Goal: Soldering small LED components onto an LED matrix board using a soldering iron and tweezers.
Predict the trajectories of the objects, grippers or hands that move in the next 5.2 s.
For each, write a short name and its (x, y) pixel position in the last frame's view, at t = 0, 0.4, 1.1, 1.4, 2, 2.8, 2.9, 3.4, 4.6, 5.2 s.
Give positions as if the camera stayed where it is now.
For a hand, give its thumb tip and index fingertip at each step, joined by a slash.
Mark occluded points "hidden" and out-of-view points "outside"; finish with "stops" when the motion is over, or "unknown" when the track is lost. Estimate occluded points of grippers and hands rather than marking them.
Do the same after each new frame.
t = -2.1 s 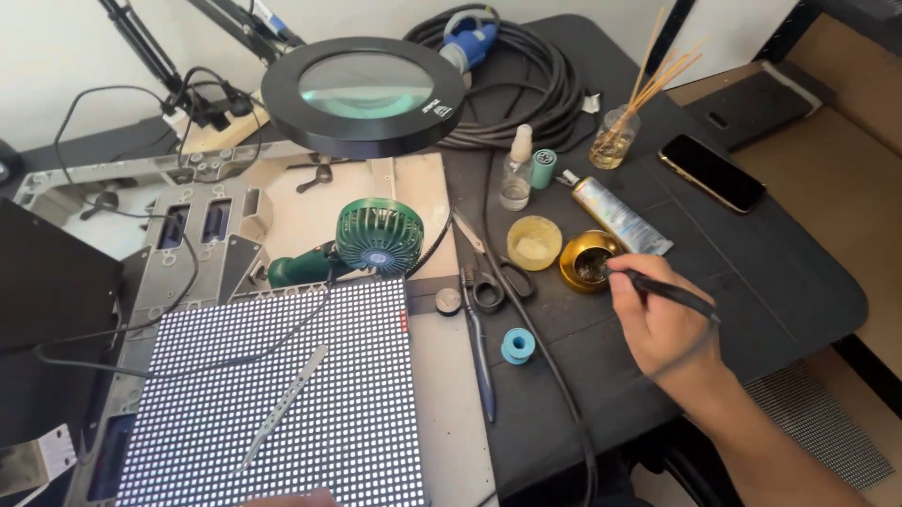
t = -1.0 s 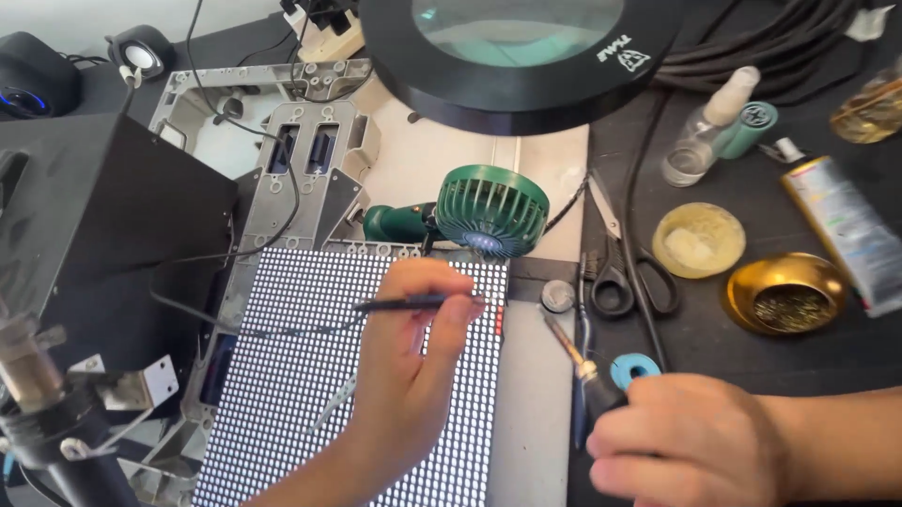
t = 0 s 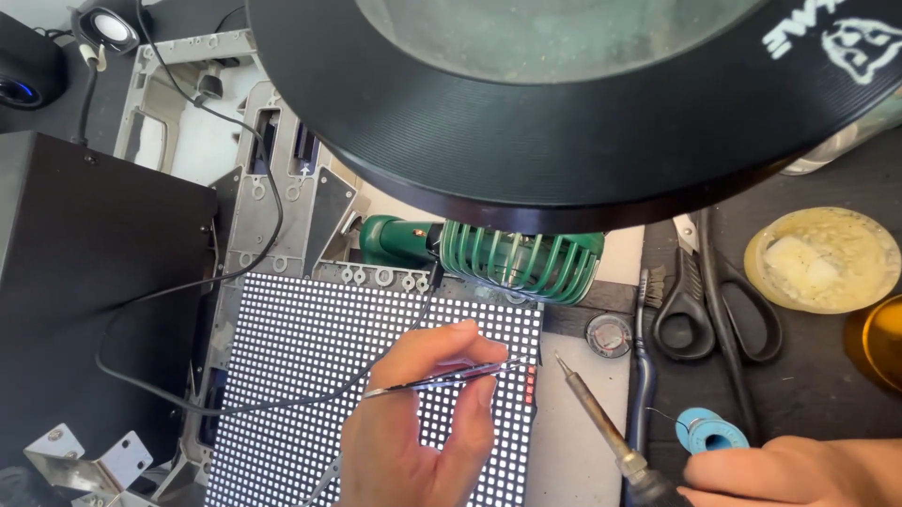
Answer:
soldering iron: (633, 466) (631, 473) (616, 474) (614, 476) (612, 477) (617, 481) stops
black tweezers: (437, 379) (451, 428) (458, 429) (462, 426) (466, 426) (475, 426) (476, 425) (479, 426) stops
left hand: (481, 387)/(469, 330) (500, 402)/(502, 385) (496, 390)/(511, 387) (501, 391)/(512, 387) (503, 389)/(514, 387) (514, 391)/(525, 388) (517, 393)/(525, 388) (520, 393)/(528, 388) stops
right hand: outside/(691, 489) outside/(699, 499) outside/(670, 505) outside outside outside/(657, 487) outside/(655, 484) outside/(662, 492) outside/(663, 497) outside/(659, 484)

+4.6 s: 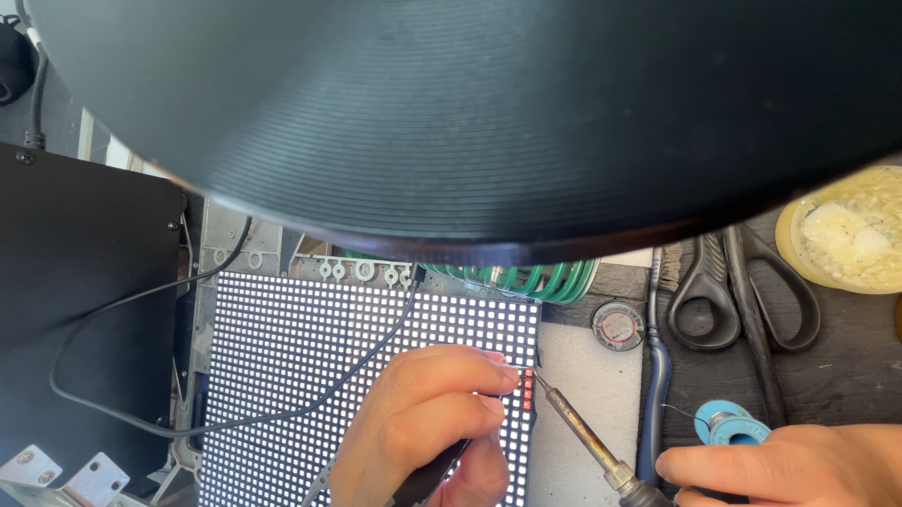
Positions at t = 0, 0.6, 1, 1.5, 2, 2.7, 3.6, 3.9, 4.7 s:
left hand: (490, 425)/(499, 415) (495, 424)/(502, 412) (498, 424)/(502, 411) (498, 417)/(505, 416) stops

